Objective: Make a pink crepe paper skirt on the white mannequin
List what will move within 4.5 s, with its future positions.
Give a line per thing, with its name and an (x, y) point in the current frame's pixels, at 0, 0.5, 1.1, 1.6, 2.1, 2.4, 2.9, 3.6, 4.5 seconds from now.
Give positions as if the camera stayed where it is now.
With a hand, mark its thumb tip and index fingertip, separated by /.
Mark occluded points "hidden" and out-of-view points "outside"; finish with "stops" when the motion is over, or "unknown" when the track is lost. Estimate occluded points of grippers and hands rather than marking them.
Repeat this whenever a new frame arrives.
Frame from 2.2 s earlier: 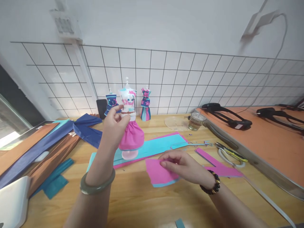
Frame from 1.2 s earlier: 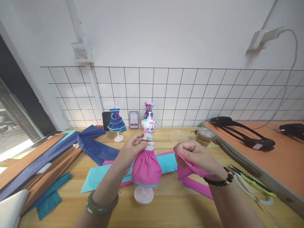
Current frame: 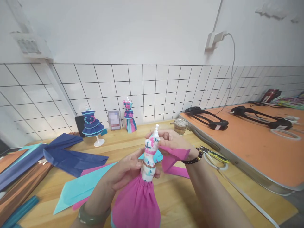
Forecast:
white mannequin with pink skirt: (146, 180) (145, 167) (134, 151) (130, 153) (128, 156) (127, 156) (127, 155) (129, 156) (129, 158)
pink crepe paper strip with blue trim: (172, 158) (169, 154) (163, 158) (161, 157) (153, 164) (153, 165) (152, 164) (152, 166) (153, 167)
left hand: (145, 165)/(156, 150) (144, 154)/(141, 138) (140, 151)/(133, 130) (134, 145)/(125, 128) (130, 145)/(122, 128) (130, 145)/(123, 130) (130, 145)/(125, 131) (133, 145)/(130, 133) (136, 147)/(132, 133)
right hand: (156, 143)/(147, 140) (150, 133)/(152, 140) (146, 132)/(149, 133) (148, 132)/(150, 122) (139, 144)/(139, 139) (138, 146)/(138, 140) (136, 155)/(144, 160) (135, 149)/(139, 158) (135, 148)/(146, 158)

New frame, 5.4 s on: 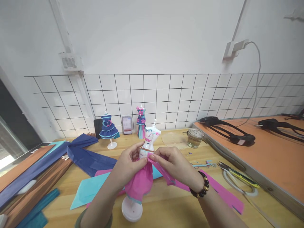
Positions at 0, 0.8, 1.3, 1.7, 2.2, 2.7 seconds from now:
pink crepe paper strip with blue trim: (166, 176) (166, 176) (163, 175) (160, 175) (156, 171) (150, 164)
right hand: (150, 154)/(160, 167) (152, 154)/(162, 166) (151, 155)/(161, 165) (150, 158)/(162, 167) (150, 163)/(158, 168) (146, 170)/(150, 162)

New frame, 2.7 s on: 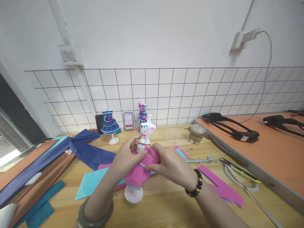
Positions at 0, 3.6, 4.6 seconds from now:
pink crepe paper strip with blue trim: (152, 158) (147, 153) (157, 166)
right hand: (148, 165)/(152, 157) (171, 168)/(166, 140) (152, 151)/(152, 156)

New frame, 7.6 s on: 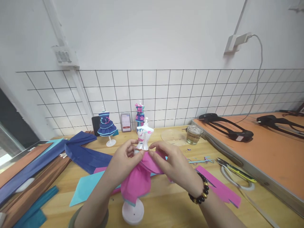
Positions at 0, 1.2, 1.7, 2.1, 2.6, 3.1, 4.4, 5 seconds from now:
white mannequin with pink skirt: (141, 161) (130, 154) (138, 160) (140, 158) (140, 158) (139, 156) stops
pink crepe paper strip with blue trim: (153, 164) (143, 159) (151, 170) (150, 168) stops
left hand: (145, 149)/(144, 142) (134, 142)/(132, 135) (141, 151)/(141, 140) (144, 149)/(143, 139) (145, 152)/(142, 137) (144, 150)/(142, 137) (144, 148)/(142, 137) (144, 151)/(144, 138)
right hand: (151, 152)/(149, 152) (150, 151)/(147, 149) (149, 156)/(152, 163) (145, 155)/(149, 163) (146, 154)/(150, 163) (147, 152)/(147, 158) (148, 153)/(149, 157) (150, 156)/(144, 160)

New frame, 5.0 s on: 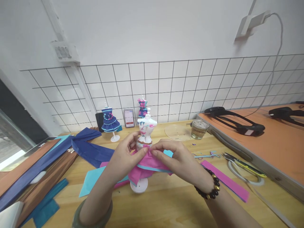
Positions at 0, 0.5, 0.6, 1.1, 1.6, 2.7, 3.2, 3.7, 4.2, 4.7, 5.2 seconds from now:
white mannequin with pink skirt: (143, 149) (145, 151) (145, 152) (145, 152) (145, 153) (145, 154) (138, 153) (137, 151) (141, 156) (141, 154) (144, 154)
pink crepe paper strip with blue trim: (155, 161) (155, 162) (155, 162) (155, 163) (155, 164) (155, 162) (145, 154) (142, 155) (151, 168) (154, 166) (155, 164)
left hand: (148, 146)/(147, 133) (150, 146)/(149, 134) (149, 146)/(149, 134) (150, 147)/(150, 135) (150, 146)/(147, 134) (152, 145)/(149, 135) (144, 138)/(140, 133) (141, 137)/(137, 132) (147, 146)/(146, 137) (147, 146)/(146, 136) (150, 147)/(147, 135)
right hand: (154, 151)/(148, 156) (155, 149)/(153, 150) (154, 150)/(153, 153) (155, 150)/(150, 152) (156, 152)/(150, 153) (155, 150)/(155, 149) (149, 159)/(142, 160) (150, 168)/(141, 166) (151, 152)/(155, 160) (149, 155)/(154, 155) (151, 150)/(154, 153)

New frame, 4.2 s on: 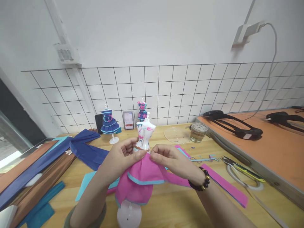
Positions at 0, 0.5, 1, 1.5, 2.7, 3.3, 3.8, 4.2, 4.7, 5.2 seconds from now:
pink crepe paper strip with blue trim: (150, 171) (153, 169) (155, 167) (155, 167) (156, 168) (156, 166) (155, 168) (156, 168) (157, 173) (154, 173)
left hand: (147, 149)/(146, 140) (147, 149)/(146, 138) (150, 150)/(147, 137) (150, 151)/(146, 137) (148, 151)/(145, 136) (151, 154)/(147, 139) (152, 154)/(148, 140) (151, 153)/(147, 138) (146, 157)/(145, 140) (146, 154)/(146, 139)
right hand: (151, 155)/(155, 162) (148, 158)/(153, 158) (150, 152)/(153, 155) (151, 155)/(152, 156) (153, 155)/(149, 158) (153, 151)/(154, 154) (151, 153)/(153, 153) (154, 151)/(154, 156) (150, 164)/(149, 164) (145, 168)/(156, 172)

